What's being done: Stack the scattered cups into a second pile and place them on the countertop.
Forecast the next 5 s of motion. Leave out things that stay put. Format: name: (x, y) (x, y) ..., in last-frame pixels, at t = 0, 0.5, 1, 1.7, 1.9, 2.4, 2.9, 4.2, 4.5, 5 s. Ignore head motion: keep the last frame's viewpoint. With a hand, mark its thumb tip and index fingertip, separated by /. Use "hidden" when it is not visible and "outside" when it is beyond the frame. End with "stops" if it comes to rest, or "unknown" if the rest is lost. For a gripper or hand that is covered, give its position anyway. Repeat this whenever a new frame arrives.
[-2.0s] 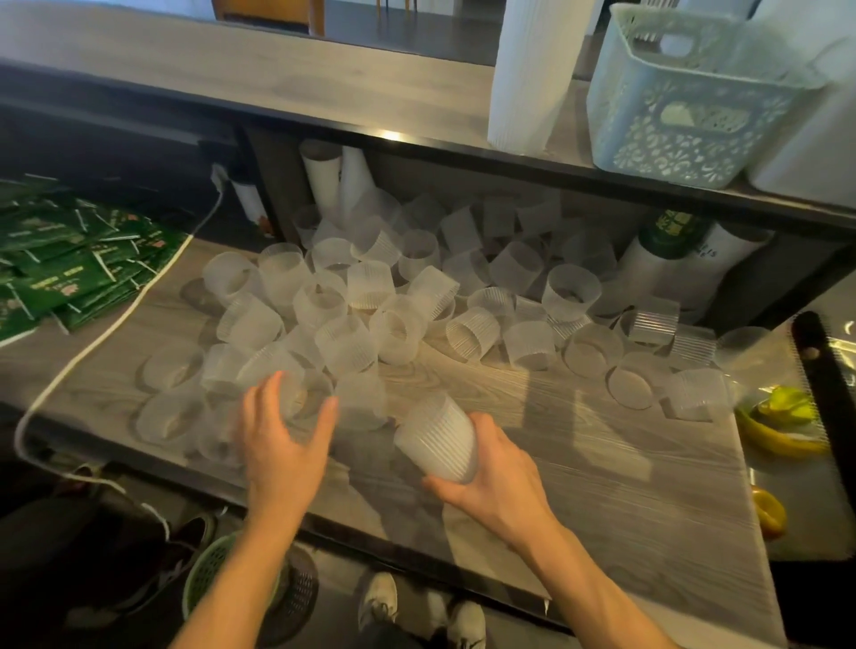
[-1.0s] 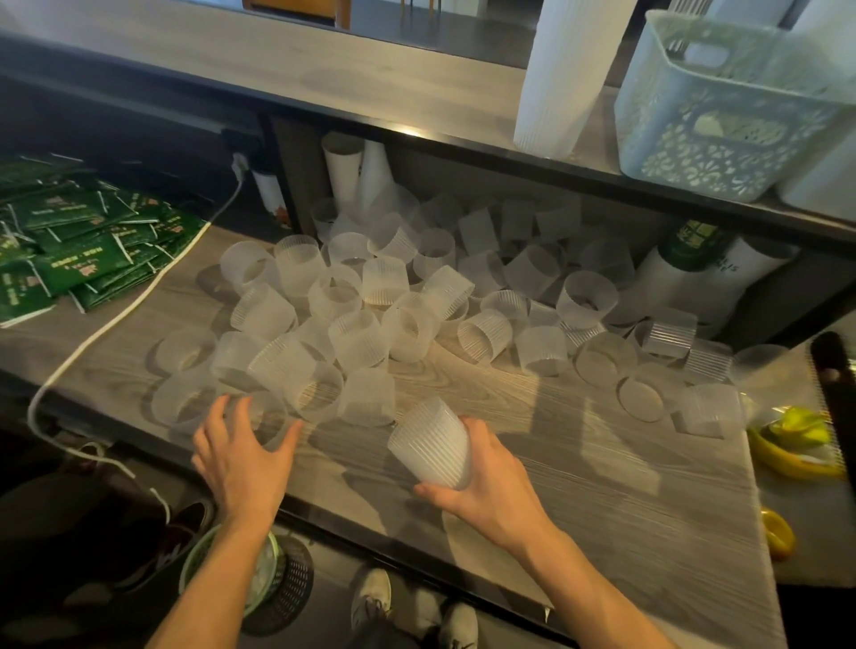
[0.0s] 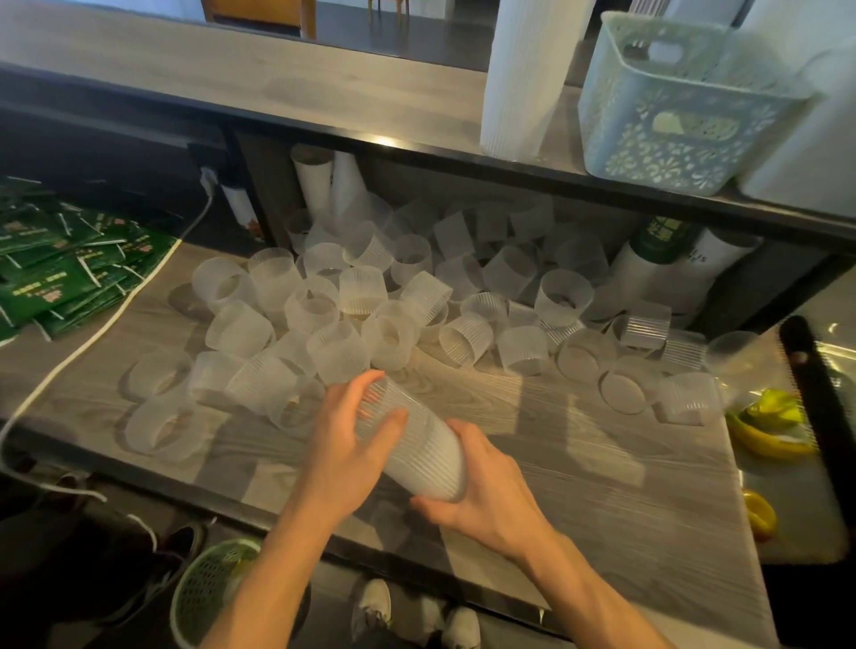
stack of ribbed plastic cups: (429, 458) (417, 438) (406, 428) (456, 433) (448, 434) (430, 440) (393, 421) (388, 423) (378, 409) (354, 411)
translucent ribbed plastic cup: (351, 407) (351, 407) (351, 407) (364, 405) (369, 402) (399, 413) (376, 408) hidden hidden hidden
translucent ribbed plastic cup: (262, 383) (262, 383) (262, 383) (262, 383) (262, 383) (262, 383) (262, 383) (340, 384) (364, 395) hidden
left hand: (402, 410)/(387, 373) (413, 410)/(406, 381) (333, 421)/(307, 409) (393, 413)/(341, 386) (379, 397)/(357, 371) (408, 402)/(397, 351) (386, 392)/(374, 354) (351, 381)/(328, 344) (379, 393)/(358, 345) (245, 396)/(189, 377)
right hand: (411, 502)/(436, 420) (385, 483)/(422, 413) (391, 466)/(424, 409) (440, 471)/(471, 412) (439, 476)/(459, 407) (414, 478)/(432, 394) (376, 459)/(403, 400) (371, 458)/(390, 392) (366, 452)/(386, 384) (345, 451)/(371, 386)

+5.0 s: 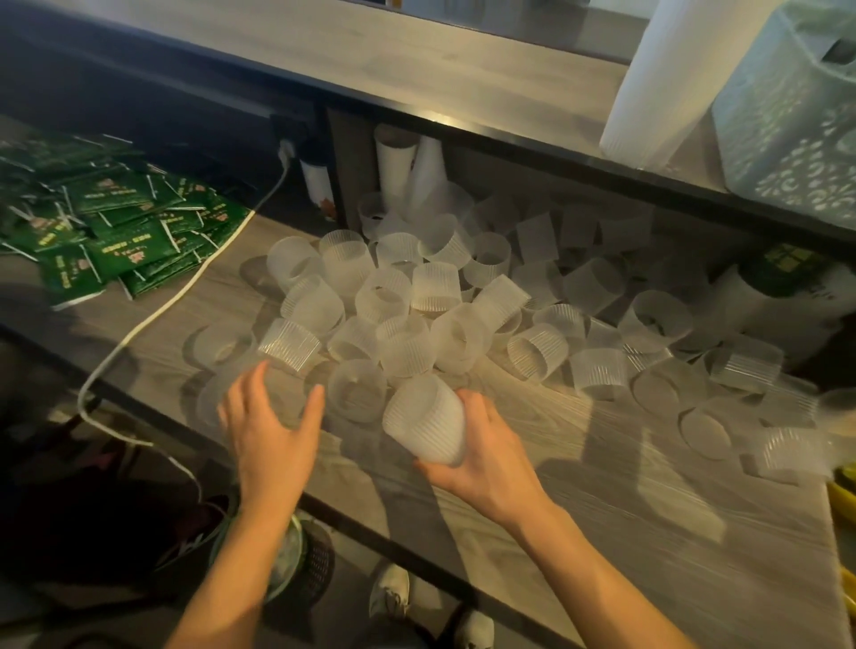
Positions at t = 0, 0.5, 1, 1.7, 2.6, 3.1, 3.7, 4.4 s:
stack of ribbed plastic cups: (425, 420) (399, 425) (436, 435) (447, 437) (440, 428) (454, 428) (454, 415) (480, 417)
translucent ribbed plastic cup: (230, 399) (237, 398) (391, 397) (432, 420) hidden hidden hidden hidden
translucent ribbed plastic cup: (357, 391) (357, 391) (357, 391) (357, 391) (352, 382) (416, 386) hidden hidden
left hand: (318, 389)/(265, 361) (269, 406)/(210, 381) (400, 403)/(380, 353) (443, 416)/(430, 370) (374, 389)/(335, 346) (432, 387)/(423, 349) (417, 337)/(364, 315) (433, 348)/(376, 310)
right hand: (414, 462)/(444, 395) (387, 470)/(417, 403) (421, 481)/(441, 399) (431, 485)/(458, 413) (427, 474)/(463, 408) (430, 477)/(463, 398) (437, 459)/(477, 399) (462, 457)/(505, 400)

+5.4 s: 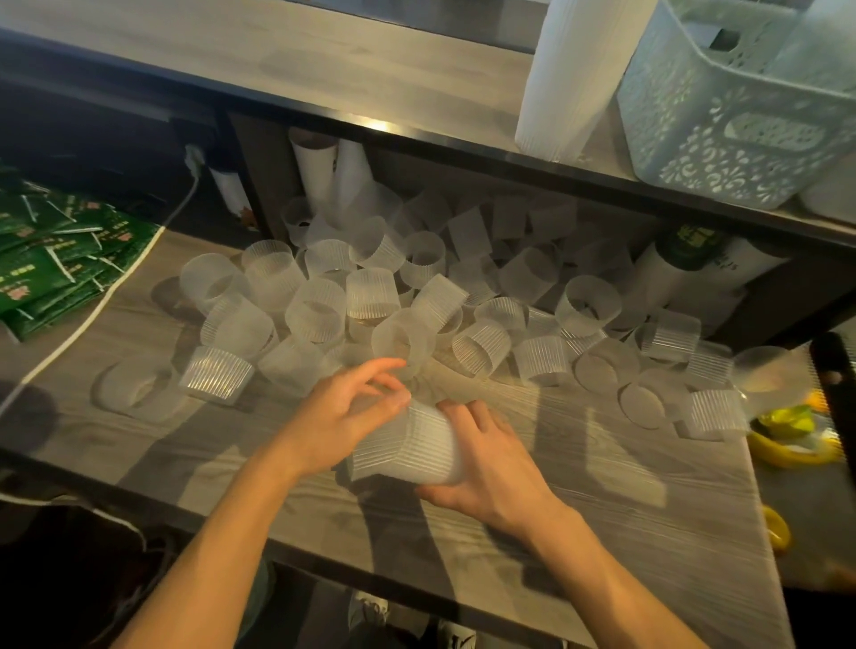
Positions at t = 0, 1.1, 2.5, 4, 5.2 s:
stack of ribbed plastic cups: (425, 446) (405, 426) (367, 420) (368, 423) (348, 415)
translucent ribbed plastic cup: (217, 375) (217, 375) (217, 375) (311, 386) hidden
translucent ribbed plastic cup: (139, 391) (139, 391) (139, 391) (139, 391) (155, 371)
left hand: (417, 398)/(413, 364) (316, 390)/(272, 362) (294, 370)/(266, 341) (311, 384)/(294, 349) (194, 368)/(143, 351)
right hand: (414, 492)/(433, 407) (396, 474)/(427, 401) (364, 474)/(391, 392) (355, 473)/(387, 395) (340, 468)/(377, 390)

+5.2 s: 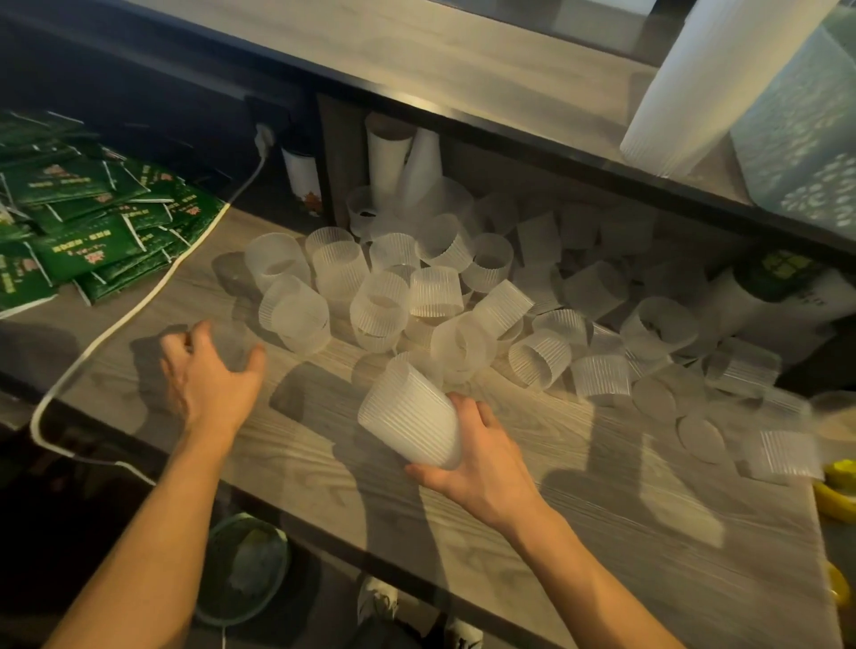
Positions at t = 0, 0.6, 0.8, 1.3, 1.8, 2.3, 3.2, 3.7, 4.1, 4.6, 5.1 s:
stack of ribbed plastic cups: (412, 416) (441, 412) (429, 419) (482, 416) (516, 424) (512, 437) (515, 413) (533, 415) (537, 419) (513, 401) (501, 390)
translucent ribbed plastic cup: (223, 349) (395, 361) (387, 375) hidden hidden hidden hidden hidden hidden hidden hidden
translucent ribbed plastic cup: (416, 369) (416, 369) (416, 369) (416, 369) (452, 372) (498, 396) (561, 358) hidden hidden hidden hidden
translucent ribbed plastic cup: (463, 345) (463, 345) (463, 345) (463, 345) (463, 345) (463, 345) (463, 345) (467, 343) (468, 345) (451, 323) (462, 331)
left hand: (259, 350)/(212, 329) (396, 351)/(392, 322) (395, 363)/(394, 337) (406, 337)/(378, 341) (460, 388)/(405, 335) (447, 363)/(419, 344) (518, 361)/(509, 337) (492, 366)/(465, 292) (482, 370)/(469, 302) (475, 325)/(455, 301) (481, 334)/(464, 291)
right hand: (403, 469)/(441, 394) (424, 458)/(461, 386) (416, 470)/(454, 397) (472, 467)/(509, 408) (506, 476)/(544, 419) (510, 487)/(540, 421) (494, 463)/(528, 407) (517, 462)/(560, 422) (520, 464)/(566, 420) (498, 448)/(547, 393) (485, 439)/(536, 379)

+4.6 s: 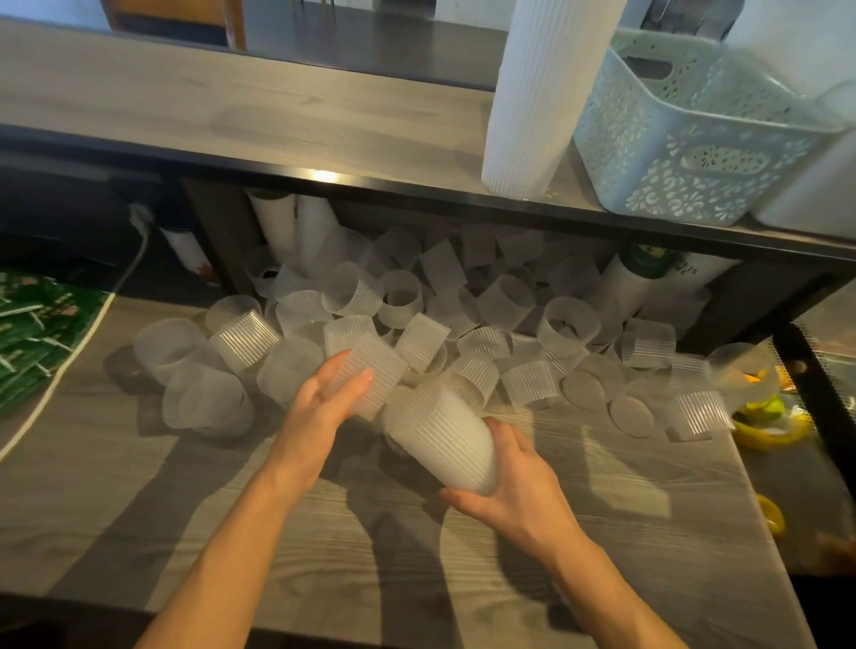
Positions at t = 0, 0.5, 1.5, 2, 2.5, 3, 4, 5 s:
stack of ribbed plastic cups: (445, 438) (430, 431) (381, 436) (387, 433) (382, 446) (389, 448) (372, 458) (360, 447)
translucent ribbed plastic cup: (207, 399) (207, 399) (205, 393) (238, 404) (312, 402) (361, 422) hidden hidden
left hand: (379, 381)/(366, 352) (389, 388)/(370, 342) (233, 390)/(165, 388) (257, 399)/(197, 383) (323, 410)/(308, 359) (372, 436)/(358, 375) (226, 409)/(223, 393) (251, 372)/(224, 352)
right hand: (439, 491)/(477, 420) (422, 488)/(462, 410) (377, 492)/(414, 422) (381, 492)/(421, 426) (378, 502)/(411, 419) (386, 512)/(418, 427) (374, 516)/(407, 436) (362, 511)/(401, 429)

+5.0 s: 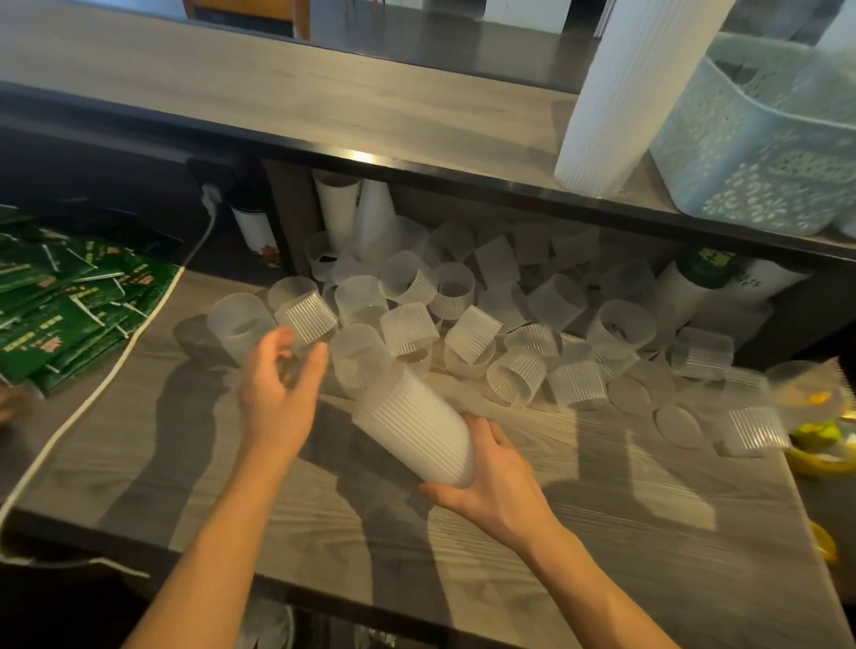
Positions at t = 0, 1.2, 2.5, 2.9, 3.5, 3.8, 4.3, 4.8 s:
stack of ribbed plastic cups: (416, 427) (417, 417) (418, 432) (419, 428) (438, 432) (458, 421) (473, 405) (502, 393)
translucent ribbed plastic cup: (242, 325) (268, 362) hidden hidden hidden hidden hidden hidden
translucent ribbed plastic cup: hidden hidden (258, 387) (257, 382) (376, 373) (429, 370) hidden hidden
left hand: (323, 345)/(297, 326) (275, 332)/(242, 333) (365, 383)/(334, 352) (295, 394)/(241, 355) (388, 364)/(375, 328) (443, 372)/(427, 329) (341, 332)/(308, 346) (386, 343)/(338, 369)
right hand: (417, 487)/(455, 414) (415, 474)/(455, 407) (422, 493)/(456, 422) (424, 489)/(457, 408) (446, 492)/(470, 419) (452, 487)/(485, 409) (471, 463)/(510, 412) (486, 447)/(520, 410)

